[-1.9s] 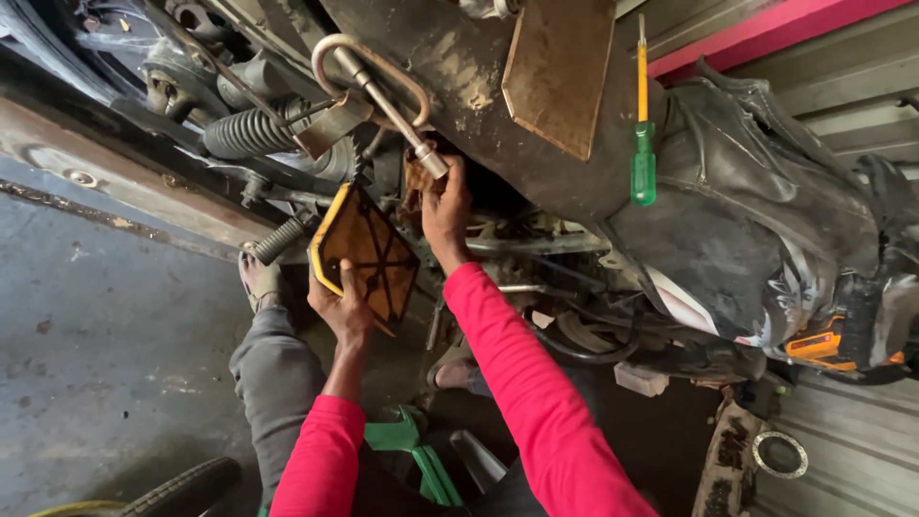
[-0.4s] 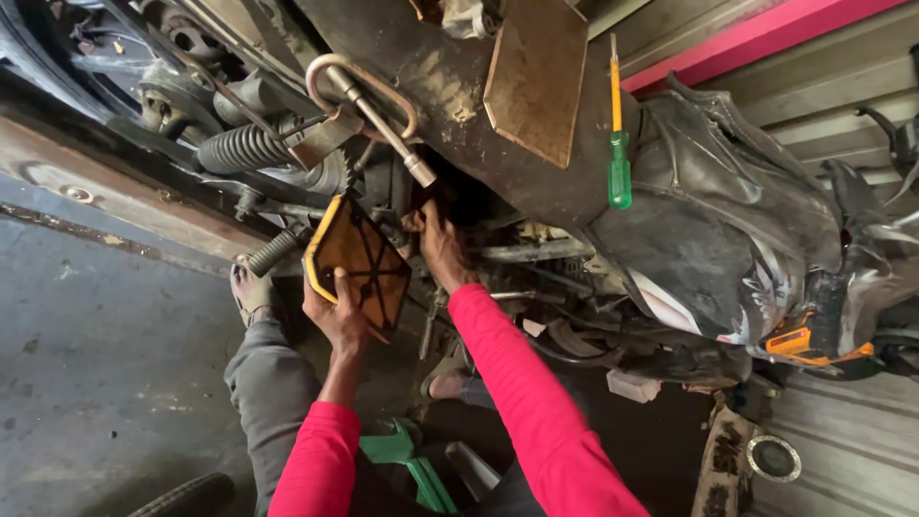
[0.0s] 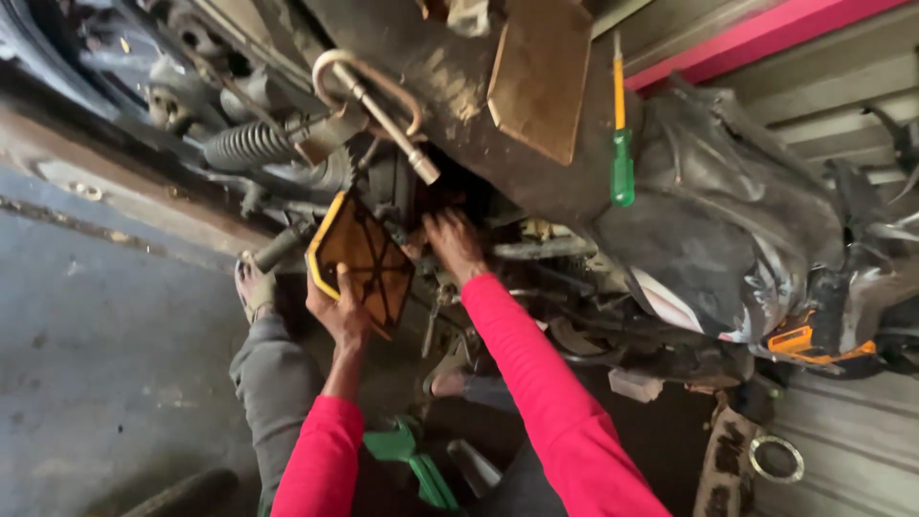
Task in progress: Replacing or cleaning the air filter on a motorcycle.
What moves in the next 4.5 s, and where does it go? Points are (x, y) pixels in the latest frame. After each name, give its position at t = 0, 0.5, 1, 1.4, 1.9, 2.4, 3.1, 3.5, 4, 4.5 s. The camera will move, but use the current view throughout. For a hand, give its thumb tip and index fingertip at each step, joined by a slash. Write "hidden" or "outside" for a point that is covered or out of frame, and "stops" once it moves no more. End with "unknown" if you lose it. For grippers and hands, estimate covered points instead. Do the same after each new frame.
reddish-brown rag: (416, 241) (431, 261) (485, 259) (431, 232) (428, 234) (438, 250) (464, 286) (457, 306) (438, 304) (451, 297)
right hand: (432, 227)/(428, 212) (449, 278)/(438, 258) (491, 261)/(496, 244) (435, 222)/(437, 207) (433, 234)/(434, 224) (431, 296)/(428, 273) (510, 290)/(510, 289) (503, 282)/(505, 282) (474, 301)/(481, 308) (477, 295)/(482, 286)

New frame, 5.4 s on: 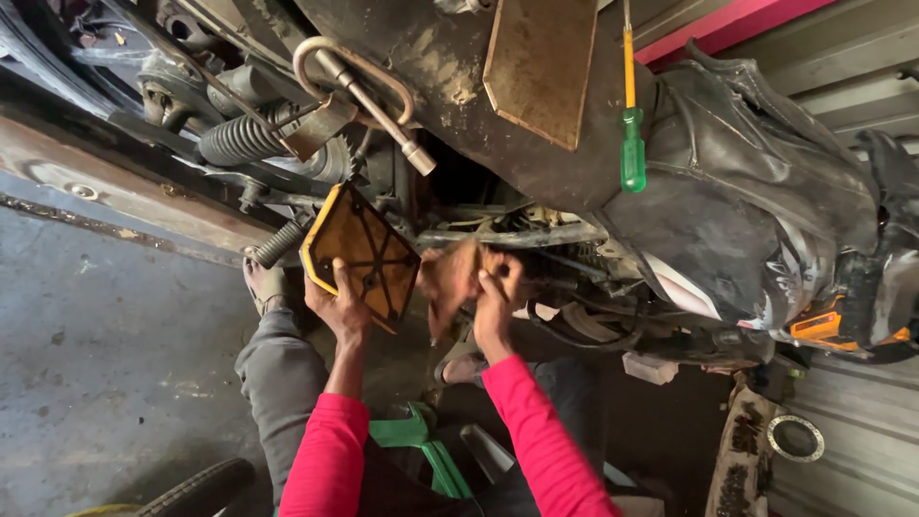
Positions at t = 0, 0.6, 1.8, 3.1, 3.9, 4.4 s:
yellow foam air filter in black frame: (363, 254) (360, 254) (362, 259) (448, 345) (466, 372) (475, 352)
reddish-brown rag: (452, 281) (421, 230) (427, 240) hidden hidden hidden
left hand: (337, 260)/(326, 249) (337, 261)/(325, 249) (339, 262)/(323, 249) (385, 330)/(408, 302) (405, 351)/(429, 343) (384, 344)/(421, 353)
right hand: (482, 272)/(498, 257) (427, 214)/(431, 202) (435, 236)/(446, 225) (483, 328)/(472, 313) (540, 373)/(517, 355) (530, 410)/(522, 375)

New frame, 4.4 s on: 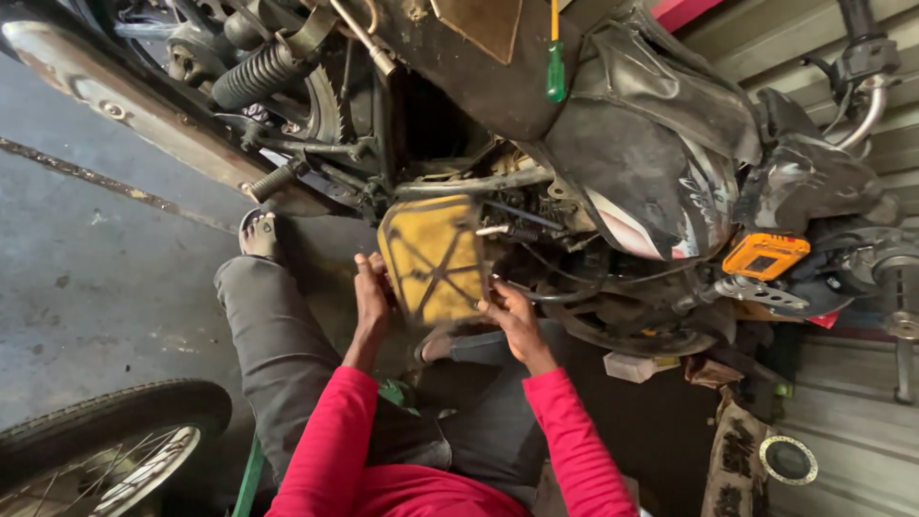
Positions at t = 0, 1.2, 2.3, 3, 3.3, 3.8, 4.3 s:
yellow foam air filter in black frame: (435, 263) (446, 251) (431, 248) (419, 228) (402, 187) (405, 132) (407, 135)
reddish-brown rag: hidden hidden hidden (440, 294) (463, 287) (458, 289) (450, 282)
left hand: (358, 256)/(391, 271) (403, 255)/(413, 279) (384, 263)/(396, 278) (387, 255)/(392, 275) (382, 220)/(383, 229) (398, 174)/(382, 168) (391, 166)/(380, 168)
right hand: (478, 305)/(474, 282) (576, 246)/(578, 229) (479, 290)/(486, 270) (453, 288)/(452, 281) (483, 294)/(486, 285) (480, 300)/(483, 285) (480, 290)/(471, 285)

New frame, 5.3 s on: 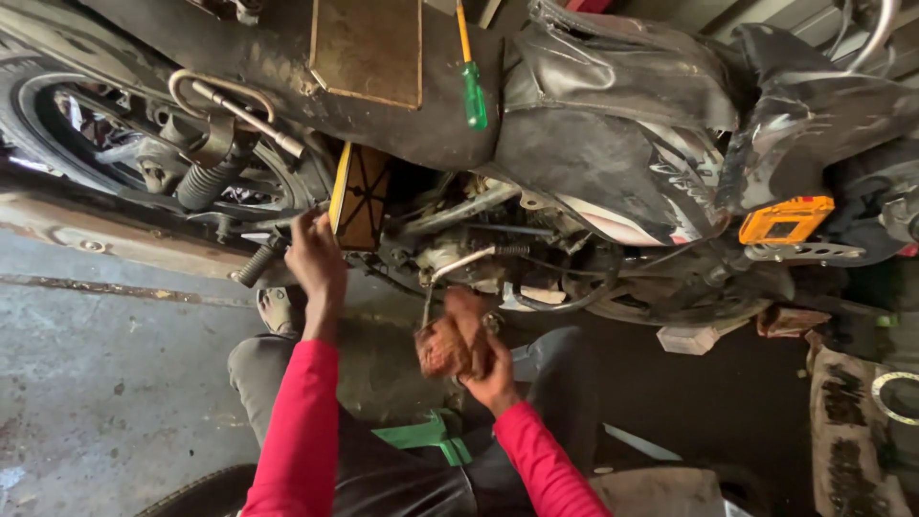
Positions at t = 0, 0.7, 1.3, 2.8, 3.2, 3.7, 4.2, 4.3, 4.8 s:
reddish-brown rag: (454, 336) (501, 349) (429, 336) (366, 423) (457, 357) (427, 334) (470, 336) (528, 289) (455, 351)
brown metal mesh screen: (368, 47) (345, 133) (462, 244) (423, 265) (374, 283) (397, 306) (351, 286) (352, 278) (359, 269)
left hand: (322, 212)/(318, 210) (287, 162)/(314, 169) (369, 349)/(388, 331) (308, 374)/(354, 368) (254, 366)/(313, 345) (304, 356)/(342, 364) (214, 374)/(284, 373) (204, 375)/(276, 365) (227, 361)/(278, 361)
right hand: (485, 332)/(472, 330) (539, 320)/(516, 304) (431, 344)/(458, 302) (369, 469)/(368, 434) (463, 356)/(475, 344) (446, 312)/(447, 303) (466, 327)/(480, 315) (526, 292)/(540, 282) (473, 343)/(473, 331)

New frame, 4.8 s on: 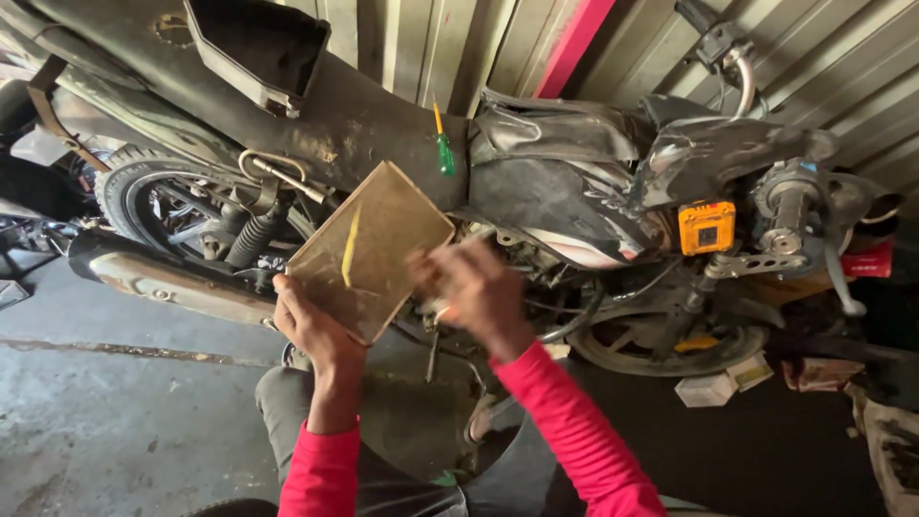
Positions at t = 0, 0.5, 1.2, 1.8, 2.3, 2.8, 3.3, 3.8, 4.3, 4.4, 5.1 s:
reddish-brown rag: (425, 273) (499, 295) (487, 343) (379, 268) (360, 260) (388, 237) (427, 234) (436, 221) (451, 236) (451, 251) (487, 296)
brown metal mesh screen: (369, 253) (413, 283) (384, 263) (420, 254) (429, 255) (409, 289) (411, 294) (411, 296) (401, 284) (395, 282) (362, 257)
left hand: (278, 281)/(310, 287) (302, 280)/(339, 275) (337, 277)/(357, 284) (361, 283)/(378, 260) (383, 287)/(395, 280) (368, 288)/(384, 278) (382, 284)/(382, 258) (377, 291)/(372, 259) (358, 286)/(349, 256) (351, 285)/(342, 252) (299, 275)/(302, 244)
right hand: (439, 272)/(435, 256) (485, 269)/(475, 242) (485, 298)/(475, 299) (385, 284)/(399, 263) (364, 279)/(356, 261) (386, 252)/(387, 232) (425, 246)/(424, 227) (428, 241)/(422, 214) (444, 247)/(446, 217) (445, 260)/(448, 230) (507, 239)/(503, 235)

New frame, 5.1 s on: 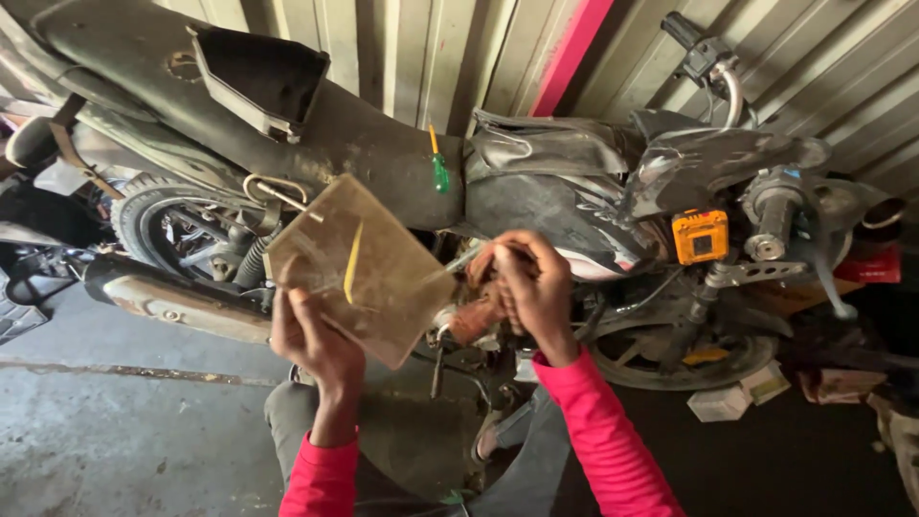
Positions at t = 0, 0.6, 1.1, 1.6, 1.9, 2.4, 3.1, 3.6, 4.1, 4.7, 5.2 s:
yellow foam air filter in black frame: (355, 261) (355, 261) (355, 261) (355, 261) (355, 261) (355, 261) (355, 261) (355, 261) (348, 252) (375, 256) (367, 276)
reddish-brown rag: (482, 307) (353, 254) (378, 380) (426, 315) (366, 370) (457, 349) (428, 385) (401, 357) (444, 365) (469, 405) (474, 416)
brown metal mesh screen: (360, 271) (386, 254) (365, 279) (356, 287) (346, 277) (265, 293) (322, 341) (337, 343) (406, 324) (453, 343) (468, 345)
left hand: (300, 290)/(303, 260) (348, 292)/(362, 296) (300, 287)/(310, 261) (304, 295)/(318, 272) (272, 305)/(294, 290) (193, 334)/(214, 306) (281, 355)/(286, 345) (298, 344)/(299, 337) (344, 295)/(327, 286) (365, 312)/(358, 287) (360, 330)/(347, 316)
right hand: (501, 252)/(497, 248) (370, 275)/(367, 250) (390, 391)/(388, 370) (409, 286)/(414, 274) (369, 400)/(371, 383) (464, 316)/(465, 328) (416, 344)/(413, 339) (377, 324)/(378, 307) (428, 335)/(428, 336) (474, 365)/(471, 364) (484, 372)/(483, 371)

